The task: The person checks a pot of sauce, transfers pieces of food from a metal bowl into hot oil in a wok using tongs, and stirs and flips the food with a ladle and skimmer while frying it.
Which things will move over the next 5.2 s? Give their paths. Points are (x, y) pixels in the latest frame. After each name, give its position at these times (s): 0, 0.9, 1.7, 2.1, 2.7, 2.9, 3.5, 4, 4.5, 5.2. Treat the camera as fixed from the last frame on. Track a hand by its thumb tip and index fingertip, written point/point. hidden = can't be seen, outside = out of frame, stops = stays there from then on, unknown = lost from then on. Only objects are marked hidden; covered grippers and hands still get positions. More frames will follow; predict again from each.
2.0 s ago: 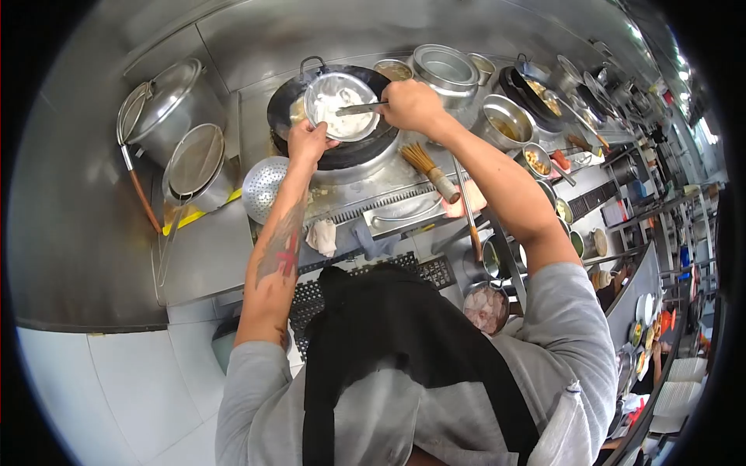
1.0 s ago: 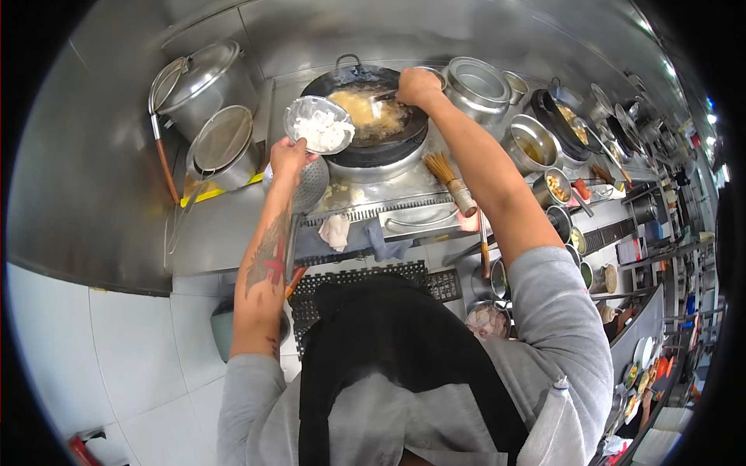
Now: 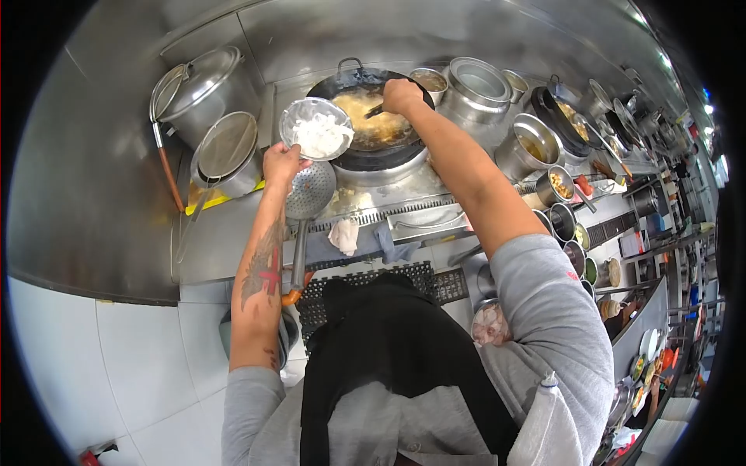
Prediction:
round metal bowl: (316, 129) (357, 104) (318, 153) (344, 115) (346, 129) (330, 141) (343, 119) (367, 110) (311, 148) (355, 100)
metal tongs: (377, 111) (410, 105) (369, 80) (391, 64) (417, 55) (412, 66) (407, 61) (391, 104) (373, 68) (396, 107)
batch of battered food pieces: (318, 136) (356, 106) (320, 158) (343, 120) (346, 136) (332, 148) (342, 127) (365, 120) (316, 158) (349, 110)
left hand: (298, 147)/(297, 153) (335, 126)/(338, 124) (310, 177)/(311, 177) (325, 135)/(326, 142) (331, 144)/(330, 148) (315, 162)/(315, 165) (326, 137)/(324, 144) (344, 124)/(345, 128) (299, 170)/(301, 174) (330, 118)/(330, 126)
right hand: (392, 100)/(393, 97) (428, 106)/(437, 102) (374, 68)/(374, 66) (410, 62)/(418, 55) (439, 58)/(443, 61) (422, 66)/(428, 63) (424, 64)/(434, 59) (411, 103)/(416, 107) (381, 57)/(382, 55) (419, 103)/(427, 101)

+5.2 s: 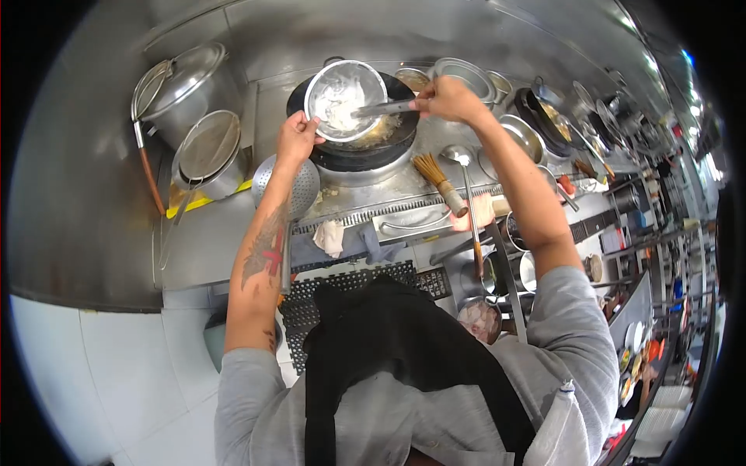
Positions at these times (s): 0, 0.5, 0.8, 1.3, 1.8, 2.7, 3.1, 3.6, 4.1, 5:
round metal bowl: (345, 100) (316, 134) (303, 139) (338, 114) (318, 124) (350, 110) (347, 113) (312, 139) (348, 118) (267, 180)
metal tongs: (388, 108) (411, 72) (398, 97) (394, 76) (382, 90) (402, 104) (417, 85) (389, 79) (384, 119) (354, 53)
batch of battered food pieces: (339, 110) (306, 146) (294, 157) (330, 125) (314, 137) (336, 122) (332, 128) (309, 159) (325, 142) (353, 115)
left hand: (319, 118)/(319, 126) (300, 152)/(297, 159) (287, 160)/(284, 169) (316, 131)/(312, 140) (302, 138)/(298, 146) (322, 126)/(320, 134) (328, 126)/(326, 132) (298, 160)/(297, 170) (318, 131)/(308, 139) (253, 209)/(253, 216)
right hand: (411, 104)/(419, 102) (431, 75)/(436, 76) (409, 87)/(410, 84) (414, 82)/(424, 77) (407, 95)/(411, 101) (425, 103)/(434, 96) (434, 90)/(438, 89) (400, 72)/(406, 68) (408, 121)/(414, 115) (367, 50)/(371, 51)

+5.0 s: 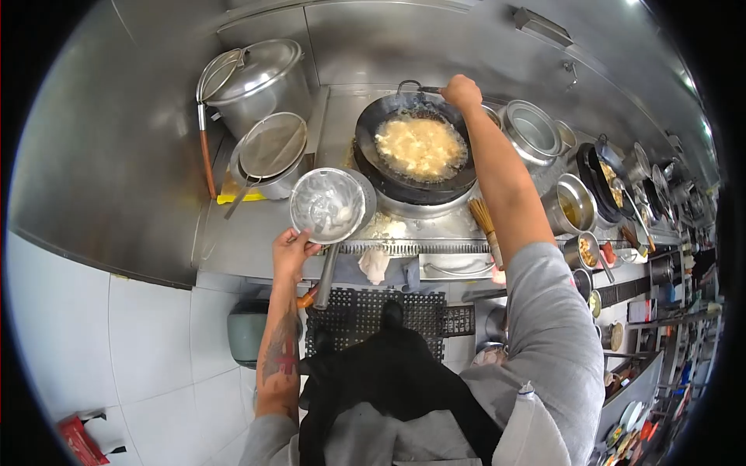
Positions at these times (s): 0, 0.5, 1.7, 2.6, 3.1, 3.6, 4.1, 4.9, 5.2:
round metal bowl: (328, 205) (247, 299) (409, 407) hidden hidden hidden hidden hidden hidden
metal tongs: (434, 90) (278, 278) outside hidden hidden hidden hidden hidden hidden
long ladle with wooden handle: (514, 263) (514, 263) (514, 263) (514, 263) (514, 263) (514, 263) (514, 258) (553, 166) (558, 183)
left hand: (308, 230)/(307, 237) (232, 318)/(234, 321) (372, 406)/(372, 404) (427, 457)/(423, 455) outside (319, 384)/(323, 379) outside (547, 324)/(541, 328) (435, 332)/(425, 327)
right hand: (447, 90)/(451, 91) (274, 266)/(282, 260) outside outside (383, 405)/(389, 405) (299, 370)/(306, 351) (496, 311)/(515, 307) (565, 179)/(570, 182) (570, 209)/(572, 212)

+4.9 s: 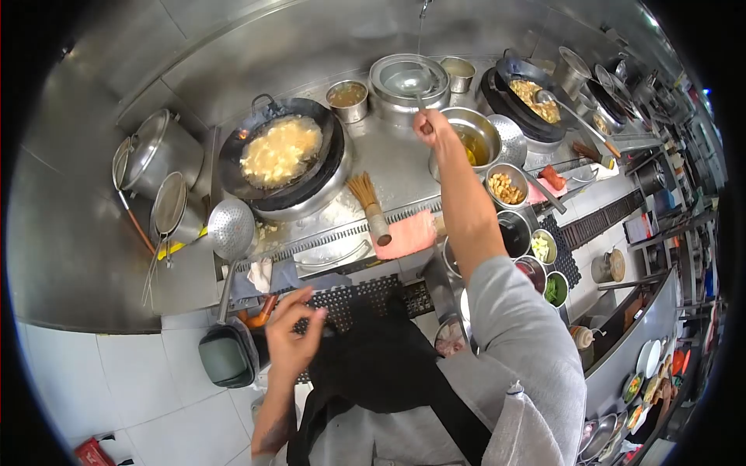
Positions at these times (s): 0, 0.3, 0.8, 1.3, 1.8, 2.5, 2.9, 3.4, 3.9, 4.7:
long ladle with wooden handle: (421, 107) (420, 125) (400, 216) (384, 230) (397, 228) (405, 226) stops
wire mesh skimmer: (169, 204) (169, 204) (168, 205) (182, 177) (275, 132) (235, 94) (254, 104) (245, 116) (271, 105) (263, 138)
batch of battered food pieces: (281, 150) (281, 150) (281, 150) (281, 150) (275, 161) (273, 161) (273, 161) (272, 163) (278, 157) (292, 154)
left hand: (323, 313)/(316, 319) (245, 330)/(240, 326) (144, 295)/(130, 291) (163, 271)/(168, 268) (221, 211)/(221, 209) (202, 200)/(208, 196) (223, 201)/(226, 198) (208, 179)/(208, 178) (233, 166)/(231, 164) (224, 204)/(224, 201)
right hand: (416, 117)/(420, 117) (420, 149)/(423, 152) (398, 269)/(406, 264) (370, 289)/(388, 273) (382, 300)/(395, 284) (428, 303)/(437, 284) (421, 294)/(430, 275) (423, 296)/(433, 276) (427, 288)/(436, 268) (413, 290)/(429, 282)

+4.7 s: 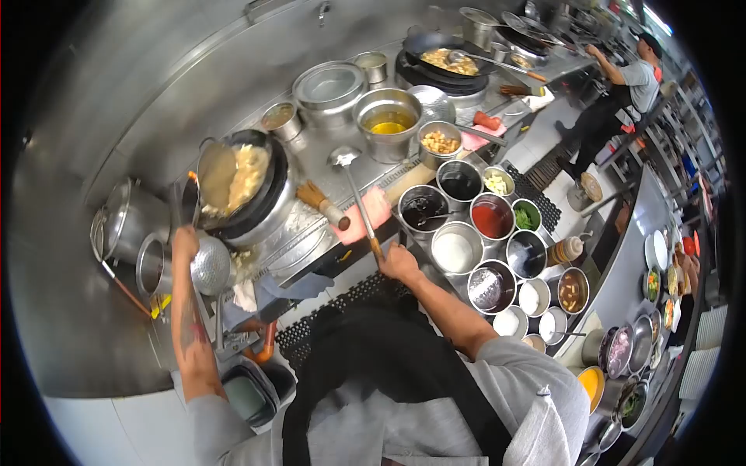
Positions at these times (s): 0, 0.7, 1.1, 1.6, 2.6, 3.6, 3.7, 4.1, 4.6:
long ladle with wooden handle: (360, 206) (321, 162) (249, 167) (211, 187) (209, 221) (202, 181) (206, 212) (212, 215) (214, 198)
wire mesh skimmer: (216, 175) (165, 172) (154, 183) (184, 201) (165, 225) (177, 214) (174, 207) (174, 210) (175, 184)
batch of battered food pieces: (241, 177) (230, 183) (230, 183) (230, 187) (218, 205) (214, 187) (224, 192) stops
left hand: (191, 229)/(191, 228) (152, 225)/(154, 225) (152, 228)/(154, 227) (181, 240)/(187, 236) (174, 253)/(176, 254) (185, 256)/(188, 250) (184, 246)/(186, 242) (183, 255)/(187, 251) (182, 226)/(180, 227)
right hand: (381, 257)/(395, 246) (347, 225)/(351, 223) (244, 198)/(253, 209) (205, 221)/(209, 230) (214, 264)/(218, 261) (207, 234)/(211, 230) (213, 251)/(218, 248) (225, 251)/(229, 246) (218, 243)/(225, 237)

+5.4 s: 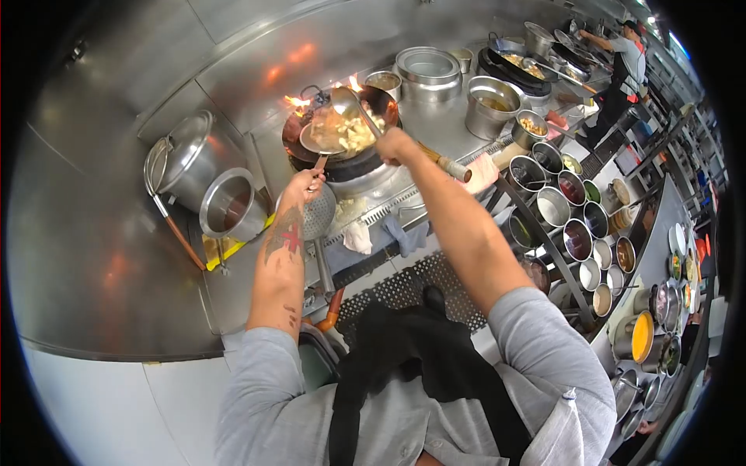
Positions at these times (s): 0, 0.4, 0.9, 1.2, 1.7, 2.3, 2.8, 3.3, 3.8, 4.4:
long ladle with wooden handle: (369, 122) (374, 140) (366, 127) (360, 145) (354, 114) (383, 135) (385, 118) (390, 126) (402, 110) (401, 115)
wire mesh skimmer: (326, 133) (330, 139) (312, 135) (302, 132) (312, 131) (330, 121) (308, 109) (319, 124) (345, 120) (338, 122)
batch of battered food pieces: (353, 130) (360, 135) (336, 136) (341, 139) (338, 131) (371, 123) (369, 125) (354, 119) (346, 118) (355, 118)
left hand: (317, 170)/(319, 172) (322, 170)/(324, 171) (298, 177)/(301, 175) (293, 174)/(297, 171) (305, 185)/(308, 181) (308, 169)/(312, 164) (302, 158)/(296, 157) (301, 155)/(304, 159) (327, 173)/(331, 173) (326, 171)/(329, 167)
right hand: (379, 149)/(382, 157) (383, 164)/(390, 175) (395, 160)/(398, 153) (399, 170)/(401, 168) (383, 151)/(384, 151) (422, 160)/(420, 157) (412, 148)/(411, 146) (387, 155)/(387, 164) (428, 157)/(432, 157) (429, 146)/(429, 143)

